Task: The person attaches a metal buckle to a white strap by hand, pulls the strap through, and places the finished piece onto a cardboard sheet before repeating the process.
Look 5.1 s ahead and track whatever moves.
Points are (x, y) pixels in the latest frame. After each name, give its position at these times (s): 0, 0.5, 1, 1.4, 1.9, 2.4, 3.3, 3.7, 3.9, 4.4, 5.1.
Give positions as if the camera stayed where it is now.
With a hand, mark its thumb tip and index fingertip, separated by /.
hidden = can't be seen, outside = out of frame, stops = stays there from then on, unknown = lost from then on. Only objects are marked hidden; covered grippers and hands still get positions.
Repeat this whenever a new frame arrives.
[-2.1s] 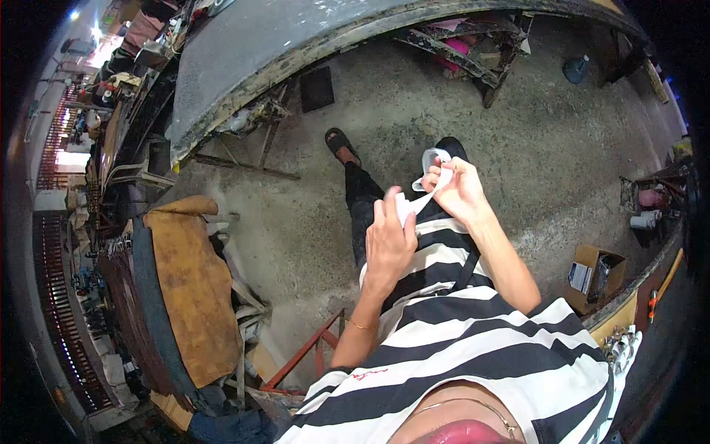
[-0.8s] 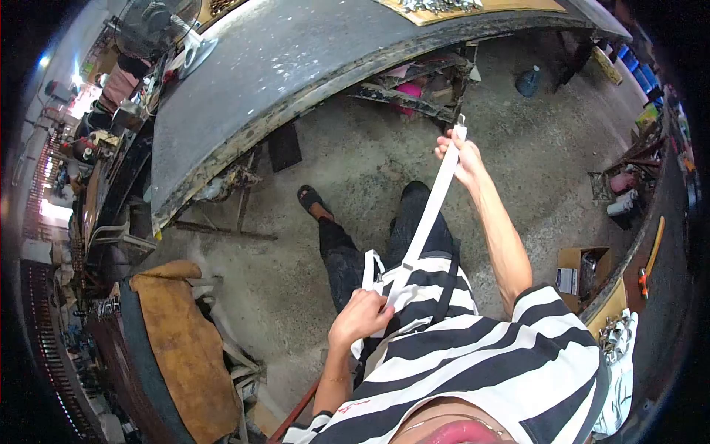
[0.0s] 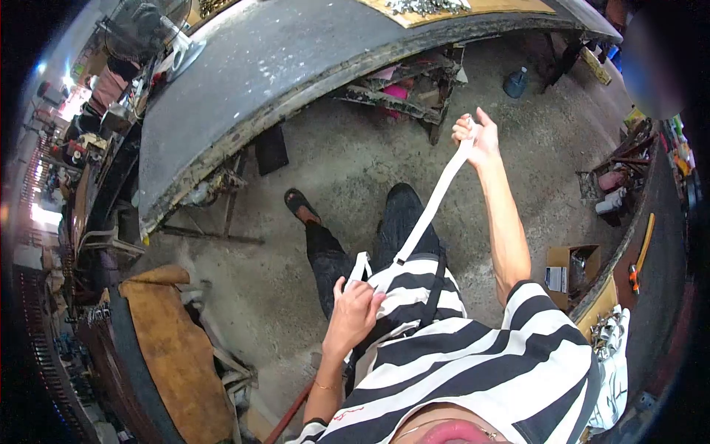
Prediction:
white suspender strap: (402, 258) (404, 253) (412, 255) (398, 259) (425, 267) (441, 289) (412, 324) (434, 326) (426, 351) (399, 266) (428, 310)
left hand: (380, 295)/(375, 299) (384, 286)/(375, 296) (386, 300)/(377, 310) (378, 297)/(371, 301) (383, 328)/(368, 340) (350, 367)/(326, 374) (345, 383)/(324, 388) (354, 384)/(328, 386) (354, 391)/(328, 394) (401, 294)/(386, 304) (398, 335)/(389, 338)
right hand: (472, 110)/(466, 119) (475, 118)/(464, 117) (472, 115)/(465, 115) (473, 124)/(466, 123) (476, 133)/(477, 127) (528, 124)/(525, 124) (486, 199)/(486, 198) (514, 198)/(514, 197) (518, 199)/(518, 198) (453, 182)/(450, 184) (483, 186)/(477, 185)

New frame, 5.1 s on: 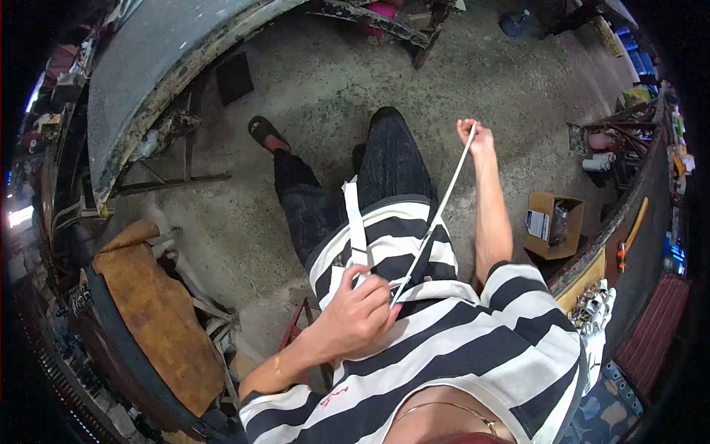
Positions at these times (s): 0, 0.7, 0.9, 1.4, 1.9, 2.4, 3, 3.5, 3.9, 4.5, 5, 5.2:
white suspender strap: (416, 261) (427, 280) (395, 246) (339, 240) (332, 222) (351, 194) (387, 203) (420, 286) (436, 268) (414, 200) (409, 207) (434, 236)
left hand: (391, 307)/(380, 313) (361, 348)/(346, 350) (366, 287)/(353, 290) (346, 269)/(345, 272) (329, 255)/(327, 260) (344, 237)/(342, 250) (373, 248)/(362, 262) (373, 367)/(344, 380) (372, 356)/(339, 365) (395, 247)/(376, 262) (390, 252)/(367, 269) (411, 296)/(383, 308)
right hand: (477, 122)/(472, 120) (512, 140)/(507, 139) (455, 150)/(448, 154) (331, 193)/(352, 191) (336, 174)/(335, 175) (382, 75)/(372, 75) (459, 66)/(447, 64) (529, 95)/(530, 92) (544, 105)/(544, 105) (473, 86)/(463, 82) (489, 93)/(481, 91) (500, 92)/(492, 92)

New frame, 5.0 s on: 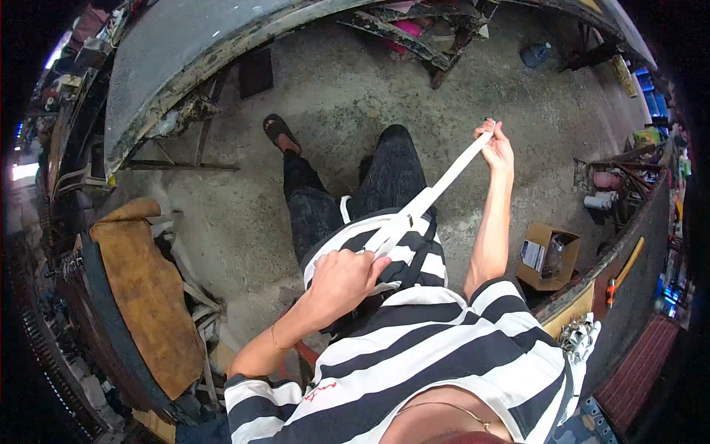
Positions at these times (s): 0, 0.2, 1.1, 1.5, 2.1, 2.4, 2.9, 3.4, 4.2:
white suspender strap: (408, 220) (429, 251) (419, 244) (354, 170) outside hidden hidden hidden hidden
left hand: (386, 259)/(362, 272) (400, 302)/(372, 310) (348, 314)/(319, 326) (323, 173)/(303, 175) outside unknown
right hand: (499, 122)/(491, 119) (510, 122)/(502, 121) (506, 145)/(503, 144) (439, 131)/(432, 134) unknown

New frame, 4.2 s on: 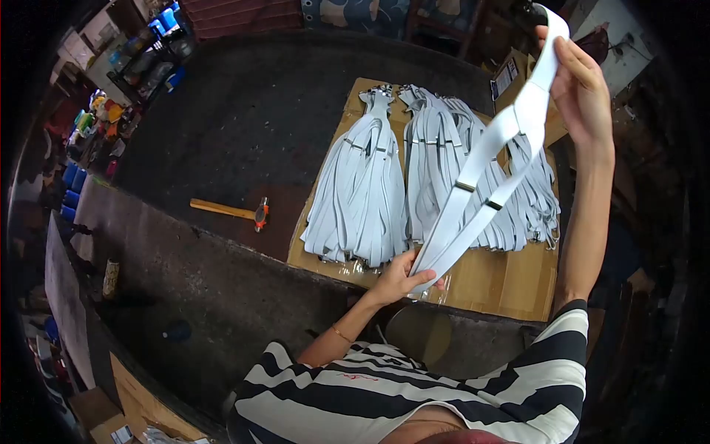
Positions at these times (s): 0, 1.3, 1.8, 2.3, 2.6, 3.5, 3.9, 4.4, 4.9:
white suspender strap: (494, 150) (368, 154) (364, 167) hidden hidden hidden hidden hidden hidden
left hand: (435, 272)/(439, 262) (352, 256)/(363, 262) (349, 272)/(358, 290) (366, 325)/(362, 329) (343, 363)/(336, 360) (410, 370)/(408, 371) (399, 331)/(399, 332) (434, 362)/(436, 359) (456, 342)/(455, 344)
right hand: (562, 43)/(537, 29) (379, 97)/(381, 96) (406, 121)/(406, 121) unknown

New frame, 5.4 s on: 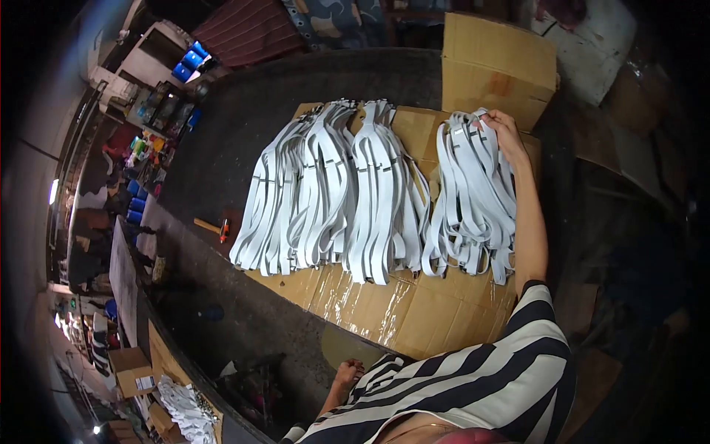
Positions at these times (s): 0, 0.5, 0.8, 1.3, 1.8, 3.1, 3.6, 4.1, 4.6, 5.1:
white suspender strap: (484, 150) (520, 164) outside (253, 436) outside (210, 396) (230, 428) (254, 436) (248, 428) (248, 427)
round metal stool: (348, 346) (348, 346) (348, 346) (348, 346) (330, 376) (216, 377) hidden hidden hidden hidden
small metal buckle: (282, 283) (282, 283) (282, 283) hidden hidden hidden (248, 374) (248, 410) (242, 430) (244, 428)
left hand: (357, 363)/(361, 362) (364, 353)/(366, 354) (332, 391)/(337, 384) (256, 442)/(266, 441) outside (213, 400)/(210, 399) (237, 432)/(227, 431) (259, 441)/(252, 439) (256, 432)/(249, 430) (256, 430)/(249, 428)
right hand: (482, 116)/(478, 115) (565, 129)/(533, 74) outside/(335, 443) outside/(260, 435) (298, 402)/(295, 394) (269, 288)/(273, 285) (247, 376)/(250, 375) (248, 409)/(247, 410) (242, 427)/(240, 430) (243, 427)/(241, 430)

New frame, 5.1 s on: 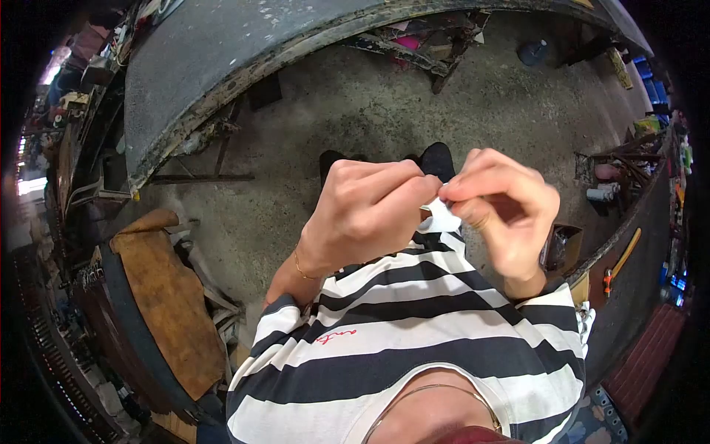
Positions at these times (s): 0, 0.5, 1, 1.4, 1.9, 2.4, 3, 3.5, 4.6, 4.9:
white suspender strap: (440, 219) (442, 209) (450, 212) (460, 217) (457, 236) (453, 230) (459, 242) (450, 249) (444, 228) (438, 232)
left hand: (406, 197)/(428, 187) (402, 191)/(424, 179) (410, 192)/(432, 181) (424, 193)/(440, 186) (414, 215)/(440, 211) (421, 206)/(438, 203) (426, 214)/(444, 211) (423, 224)/(443, 223) (411, 203)/(433, 198) (408, 200)/(430, 195)
right hand: (453, 200)/(451, 192) (447, 191)/(447, 181) (464, 199)/(463, 187) (476, 191)/(474, 183) (483, 218)/(478, 216) (462, 213)/(464, 203) (471, 217)/(469, 211) (473, 241)/(472, 232) (456, 204)/(457, 192) (455, 214)/(453, 207)

